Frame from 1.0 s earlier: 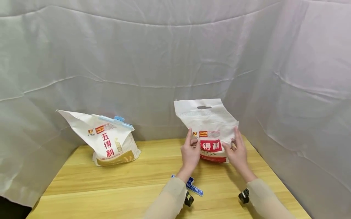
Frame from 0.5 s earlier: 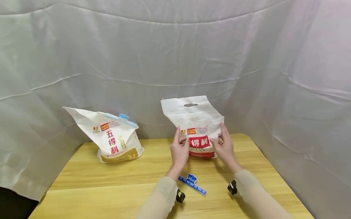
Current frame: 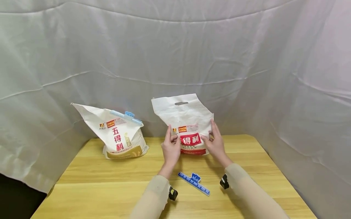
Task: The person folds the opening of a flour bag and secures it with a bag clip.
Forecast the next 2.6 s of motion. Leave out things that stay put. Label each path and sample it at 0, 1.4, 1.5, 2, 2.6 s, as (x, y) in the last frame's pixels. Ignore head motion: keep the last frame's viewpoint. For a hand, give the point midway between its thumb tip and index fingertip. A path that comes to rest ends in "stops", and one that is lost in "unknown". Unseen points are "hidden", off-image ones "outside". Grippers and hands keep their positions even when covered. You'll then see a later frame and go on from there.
white flour bag with red label: (185, 125) (167, 124) stops
left hand: (175, 131) (156, 130) (156, 130) (154, 124) (160, 101)
right hand: (207, 127) (188, 125) (189, 126) (196, 122) (196, 112)

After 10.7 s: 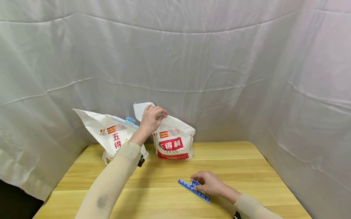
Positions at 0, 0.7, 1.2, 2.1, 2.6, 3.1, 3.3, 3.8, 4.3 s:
dark blue bag clip: (194, 190) (195, 190) (196, 191) (194, 180) (191, 169) (190, 156) (189, 152) (188, 145) (187, 138)
right hand: (192, 184) (193, 185) (194, 183) (196, 174) (194, 163) (194, 152) (194, 148) (193, 141) (192, 135)

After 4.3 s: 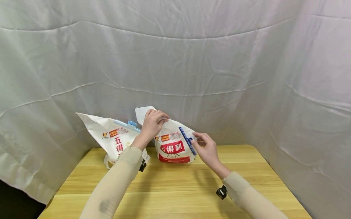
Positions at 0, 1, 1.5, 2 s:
dark blue bag clip: (188, 141) (183, 124) (184, 122) (182, 124)
right hand: (193, 138) (188, 123) (188, 119) (186, 120)

